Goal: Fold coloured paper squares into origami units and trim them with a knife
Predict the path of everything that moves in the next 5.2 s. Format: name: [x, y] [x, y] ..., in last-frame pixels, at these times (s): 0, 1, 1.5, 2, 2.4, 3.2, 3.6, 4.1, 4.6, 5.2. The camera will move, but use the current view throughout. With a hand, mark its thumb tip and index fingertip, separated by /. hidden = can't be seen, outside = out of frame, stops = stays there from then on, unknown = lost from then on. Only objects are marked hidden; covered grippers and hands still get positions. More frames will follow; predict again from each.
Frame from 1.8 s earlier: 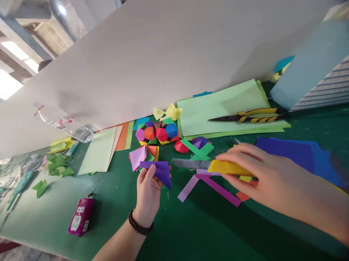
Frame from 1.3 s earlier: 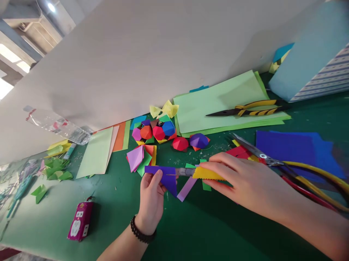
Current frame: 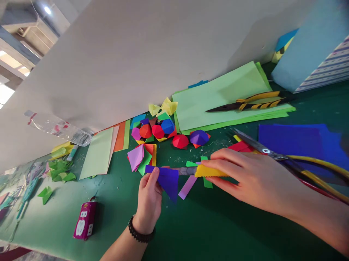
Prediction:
yellow utility knife: [210, 171] [211, 171] [209, 173] [204, 176] [200, 185] [200, 178] [201, 176] [204, 173] stops
purple paper square: [166, 181] [166, 181] [166, 181] [164, 183] [162, 180] [174, 182] [174, 182] [176, 185] [173, 183] [178, 187]
left hand: [158, 166]/[166, 171] [160, 166]/[164, 178] [158, 164]/[166, 164] [153, 166]/[166, 166] [147, 166]/[163, 167] [173, 173]/[175, 172] [167, 172]/[174, 173] [171, 173]/[175, 181] [168, 172]/[172, 180] [172, 174]/[176, 181]
right hand: [213, 171]/[205, 165] [213, 170]/[205, 164] [210, 173]/[204, 166] [204, 177]/[198, 169] [199, 186]/[195, 179] [201, 178]/[198, 171] [204, 175]/[199, 169] [207, 173]/[200, 166] [211, 171]/[202, 165] [211, 172]/[202, 166]

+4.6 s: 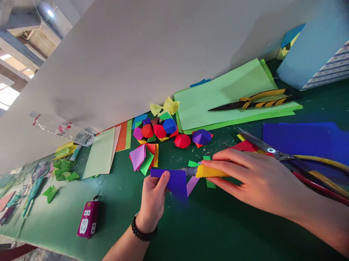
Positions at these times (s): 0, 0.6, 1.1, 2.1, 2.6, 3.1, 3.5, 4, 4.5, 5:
yellow utility knife: [210, 172] [209, 175] [204, 174] [206, 179] [209, 171] [221, 155] [229, 165] [256, 181] stops
purple paper square: [175, 183] [180, 187] [175, 181] [185, 189] [175, 190] [182, 195] [183, 193] [181, 194] [185, 194] [188, 194]
purple paper strip: hidden hidden hidden hidden hidden [183, 184] [192, 187] [200, 162] stops
left hand: [170, 171]/[174, 180] [174, 174]/[179, 180] [165, 169]/[171, 171] [174, 174]/[180, 179] [173, 172]/[177, 178] [178, 174]/[182, 180] [187, 177]/[182, 182] [179, 171]/[179, 181] [186, 184]/[185, 171] [185, 185]/[187, 166]
right hand: [214, 171]/[205, 164] [214, 172]/[204, 165] [210, 173]/[204, 167] [208, 177]/[202, 170] [214, 169]/[207, 162] [217, 160]/[213, 150] [209, 168]/[212, 159] [196, 188]/[195, 192] [193, 197]/[197, 204] [197, 206]/[203, 206]

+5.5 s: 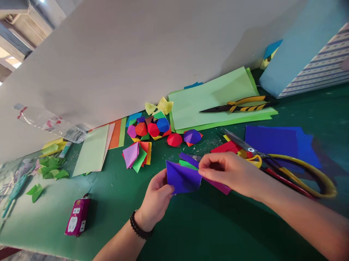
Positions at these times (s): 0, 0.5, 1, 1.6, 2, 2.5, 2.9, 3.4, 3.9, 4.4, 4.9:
purple paper square: [183, 178] [175, 171] [137, 151] [134, 148] [135, 148] [134, 153] stops
purple paper square: [272, 142] [272, 142] [272, 142] [272, 142] [272, 142] [268, 131] [298, 106] [191, 193] [198, 211] [194, 211] [189, 198]
left hand: [181, 187]/[181, 170] [159, 172]/[155, 156] [129, 156]/[127, 150] [131, 152]/[129, 148] [136, 159]/[135, 153] [153, 167]/[159, 164] [156, 167]/[162, 165] [178, 193]/[175, 173] [181, 207]/[186, 197] [184, 223]/[184, 220] [177, 220]/[189, 209]
right hand: [195, 173]/[204, 178] [191, 170]/[192, 175] [188, 176]/[189, 180] [271, 132]/[273, 124] [291, 108]/[295, 108] [280, 119]/[293, 120] [313, 100]/[310, 107] [209, 195]/[195, 156] [212, 203]/[208, 205] [204, 204]/[209, 204] [199, 194]/[210, 199]

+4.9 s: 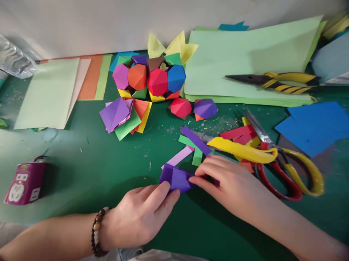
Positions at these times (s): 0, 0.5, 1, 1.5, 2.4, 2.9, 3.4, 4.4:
left hand: [164, 205]/[178, 192] [161, 204]/[171, 187] [161, 202]/[168, 190] [159, 197]/[170, 181] [164, 192]/[174, 180] [159, 191]/[170, 184] [158, 190]/[172, 179] [162, 188]/[172, 181]
right hand: [191, 176]/[201, 182] [192, 172]/[197, 175] [194, 171]/[195, 176] [193, 171]/[194, 175] [191, 170]/[194, 174] [209, 213]/[195, 210] [210, 202]/[207, 204] [201, 182]/[200, 186]

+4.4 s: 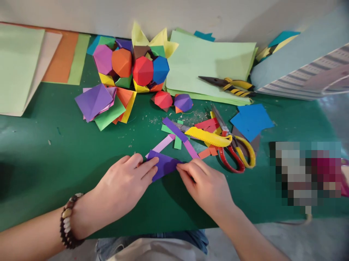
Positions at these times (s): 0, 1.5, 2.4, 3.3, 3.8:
purple paper square: [162, 165] [163, 167] [163, 175] [177, 149] [180, 154]
left hand: [146, 177]/[155, 171] [140, 177]/[155, 171] [144, 176]/[154, 178] [164, 150]/[159, 142] [169, 147]/[164, 150]
right hand: [180, 167]/[179, 171] [165, 180]/[163, 185] [161, 162]/[159, 159] [184, 143]/[189, 148] [176, 146]/[171, 137]

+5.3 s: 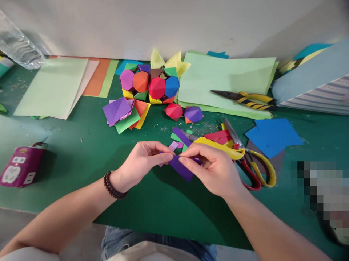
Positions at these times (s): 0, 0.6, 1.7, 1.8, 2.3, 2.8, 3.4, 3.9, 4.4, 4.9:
yellow utility knife: [216, 146] [216, 146] [200, 143] [204, 143] [223, 137] [201, 150] [200, 153] [198, 154] [207, 151] [205, 152]
purple paper square: [183, 166] [181, 163] [152, 141] [153, 141] [151, 141] [156, 147] [152, 151] [152, 152] [152, 151] [160, 150]
left hand: [177, 157]/[174, 158] [170, 147]/[170, 153] [151, 128]/[153, 131] [151, 128]/[152, 130] [146, 126]/[151, 131] [157, 134]/[157, 136] [162, 143]/[157, 141] [164, 142]/[157, 146] [164, 142]/[157, 145] [160, 137]/[164, 140]
right hand: [180, 157]/[180, 163] [184, 153]/[181, 156] [198, 148]/[205, 146] [201, 147]/[207, 142] [215, 139]/[214, 126] [195, 151]/[192, 140] [191, 152]/[187, 144] [192, 154]/[184, 144] [199, 151]/[194, 142] [198, 151]/[192, 142]

